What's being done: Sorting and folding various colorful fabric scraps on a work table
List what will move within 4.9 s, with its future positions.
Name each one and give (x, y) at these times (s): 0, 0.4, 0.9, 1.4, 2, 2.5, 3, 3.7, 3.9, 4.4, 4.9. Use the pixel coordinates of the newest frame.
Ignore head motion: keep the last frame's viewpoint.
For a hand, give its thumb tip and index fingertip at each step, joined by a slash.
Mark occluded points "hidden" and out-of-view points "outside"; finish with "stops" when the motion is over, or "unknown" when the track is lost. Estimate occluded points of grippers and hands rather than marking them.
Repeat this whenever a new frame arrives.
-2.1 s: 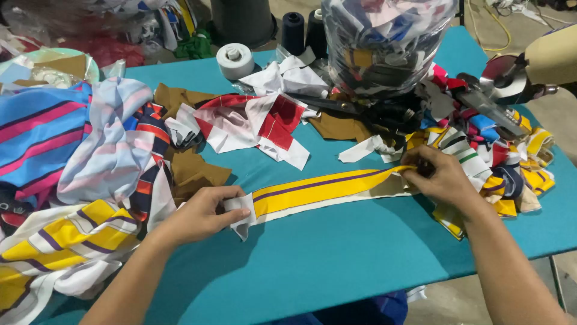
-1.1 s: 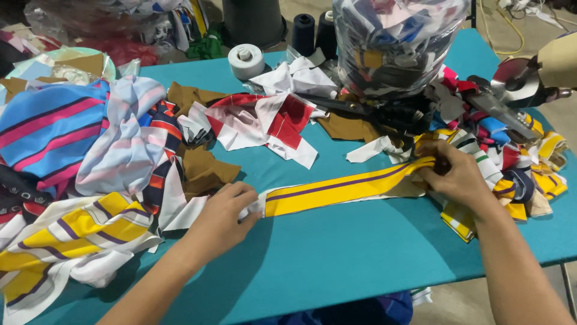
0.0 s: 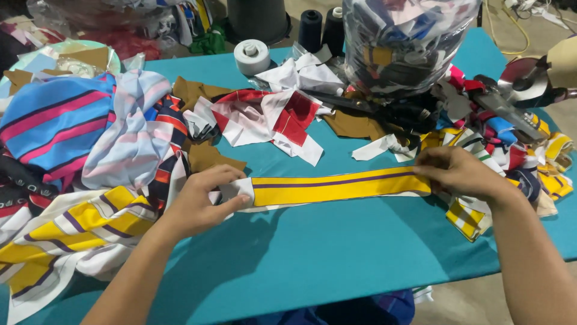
left hand: (250, 200)/(249, 185) (243, 194)/(238, 196) (250, 203)/(242, 206) (251, 206)/(249, 191) (245, 198)/(253, 209) (247, 210)/(246, 211) (253, 213)/(250, 208) (243, 192)/(248, 190) (243, 192)/(243, 189) (244, 195)/(243, 189) (243, 208)/(245, 207)
right hand: (413, 171)/(412, 171) (414, 161)/(416, 158) (413, 162)/(415, 159) (414, 163)/(413, 160) (422, 172)/(417, 165) (429, 158)/(428, 150) (426, 164)/(427, 147) (428, 163)/(424, 142) (427, 165)/(425, 143) (426, 165)/(425, 140) (432, 161)/(428, 138)

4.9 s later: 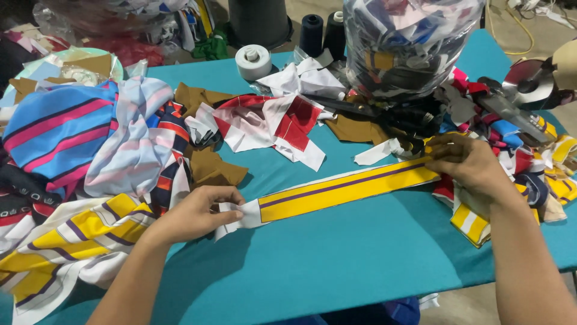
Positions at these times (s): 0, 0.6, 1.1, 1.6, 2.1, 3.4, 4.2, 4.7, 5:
yellow fabric strip with purple stripe and white edges: (341, 190) (341, 188) (340, 192) (342, 194) (335, 192) (329, 190) (351, 183) (292, 196) (305, 194)
left hand: (244, 214)/(246, 213) (243, 206)/(238, 209) (240, 212)/(232, 215) (242, 215)/(238, 214) (235, 210)/(234, 212) (424, 215)/(434, 178) (289, 223)/(297, 198) (275, 190)/(276, 175) (265, 198)/(261, 177)
right hand: (434, 166)/(431, 142) (432, 168)/(432, 142) (433, 170)/(432, 142) (431, 170)/(432, 145) (409, 178)/(408, 165) (437, 165)/(430, 153) (437, 150)/(430, 144) (286, 179)/(274, 175) (339, 172)/(336, 168)

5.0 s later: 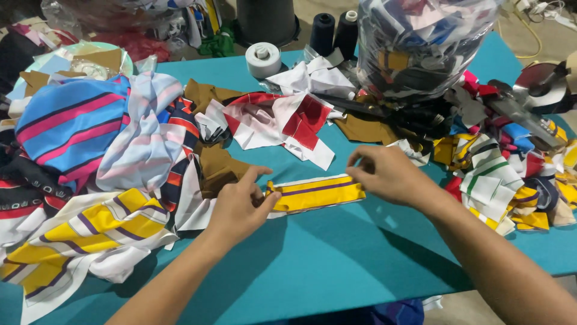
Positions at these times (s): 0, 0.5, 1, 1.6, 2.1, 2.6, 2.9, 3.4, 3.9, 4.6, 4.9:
yellow fabric strip with purple stripe and white edges: (316, 194) (313, 194) (314, 194) (313, 195) (313, 195) (340, 196) (375, 183) (377, 183) (378, 183) (376, 185) (367, 189)
left hand: (276, 197)/(271, 176) (275, 201)/(268, 188) (273, 202)/(269, 193) (274, 201)/(269, 193) (271, 202)/(269, 193) (295, 199)/(297, 184) (372, 216)/(388, 190) (366, 222)/(377, 193) (365, 223)/(377, 192) (356, 232)/(370, 197) (334, 245)/(347, 208)
right hand: (350, 173)/(347, 168) (359, 177)/(366, 188) (358, 176)/(360, 186) (359, 181)/(360, 185) (360, 178)/(360, 185) (383, 173)/(382, 171) (398, 173)/(397, 174) (399, 170)/(397, 173) (397, 169)/(394, 172) (410, 167)/(412, 168) (413, 161)/(414, 158)

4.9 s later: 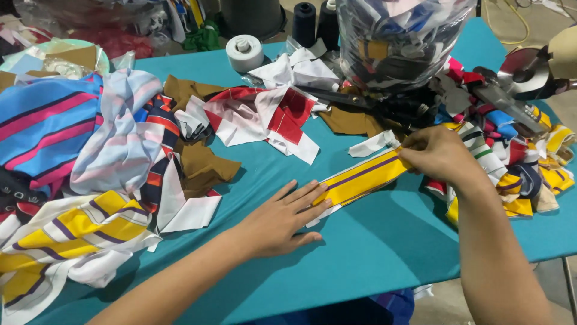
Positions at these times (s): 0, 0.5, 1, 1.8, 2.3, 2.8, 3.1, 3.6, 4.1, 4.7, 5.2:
yellow fabric strip with purple stripe and white edges: (353, 181) (321, 200) (325, 196) (327, 201) (330, 199) (331, 200) (330, 202) (343, 195) (345, 196) (366, 184) (358, 190)
left hand: (321, 239)/(333, 202) (303, 204)/(304, 184) (308, 206)/(313, 181) (314, 198)/(316, 185) (318, 205)/(320, 189) (318, 204)/(319, 190) (315, 202)/(319, 188) (325, 206)/(327, 191) (328, 212)/(332, 192) (381, 201)/(377, 184) (374, 196)/(379, 184)
right hand: (398, 152)/(400, 149) (325, 182)/(323, 179) (352, 169)/(350, 166) (340, 201)/(337, 179) (346, 170)/(350, 178) (345, 173)/(350, 180) (342, 178)/(347, 183) (350, 175)/(351, 173) (363, 153)/(364, 151) (361, 154)/(365, 151) (373, 145)/(376, 142)

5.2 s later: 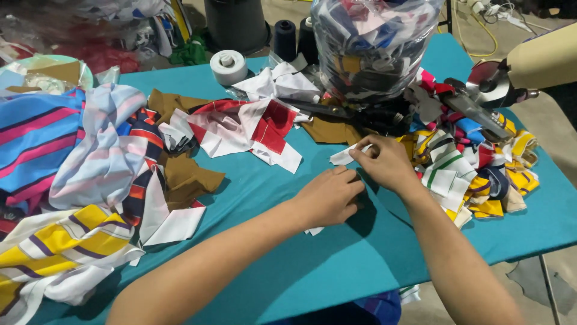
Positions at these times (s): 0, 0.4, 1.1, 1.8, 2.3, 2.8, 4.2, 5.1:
yellow fabric strip with purple stripe and white edges: (338, 198) (333, 202) (331, 199) (321, 209) (317, 212) (313, 209) (305, 199) (341, 176)
left hand: (355, 204)/(359, 192) (320, 202)/(319, 198) (317, 219)/(322, 211) (305, 207)/(301, 208) (309, 209)/(312, 209) (311, 205)/(310, 207) (295, 195)/(303, 194) (333, 169)/(336, 159)
right hand: (352, 154)/(356, 152) (337, 177)/(345, 184) (336, 176)/(338, 175) (324, 192)/(329, 195) (315, 197)/(317, 204) (312, 195)/(312, 195) (333, 128)/(334, 170) (343, 170)/(338, 158)

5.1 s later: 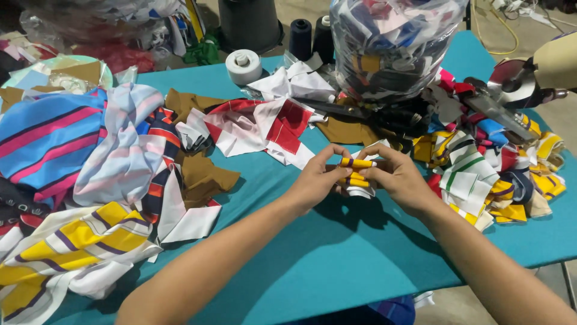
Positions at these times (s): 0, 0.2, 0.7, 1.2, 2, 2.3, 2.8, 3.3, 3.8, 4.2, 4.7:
left hand: (350, 168)/(353, 158) (349, 158)/(348, 159) (347, 161)/(344, 162) (350, 174)/(343, 163) (347, 174)/(346, 167) (349, 176)/(349, 170) (366, 192)/(366, 187) (430, 161)/(442, 149) (428, 157)/(444, 145) (423, 158)/(444, 147) (422, 155)/(435, 148)
right hand: (361, 169)/(355, 157) (359, 170)/(350, 156) (352, 172)/(341, 157) (357, 171)/(350, 172) outside/(492, 4) outside (465, 146)/(471, 131) (470, 140)/(467, 136) (470, 145)/(466, 139) (467, 144)/(466, 138) (446, 149)/(457, 132)

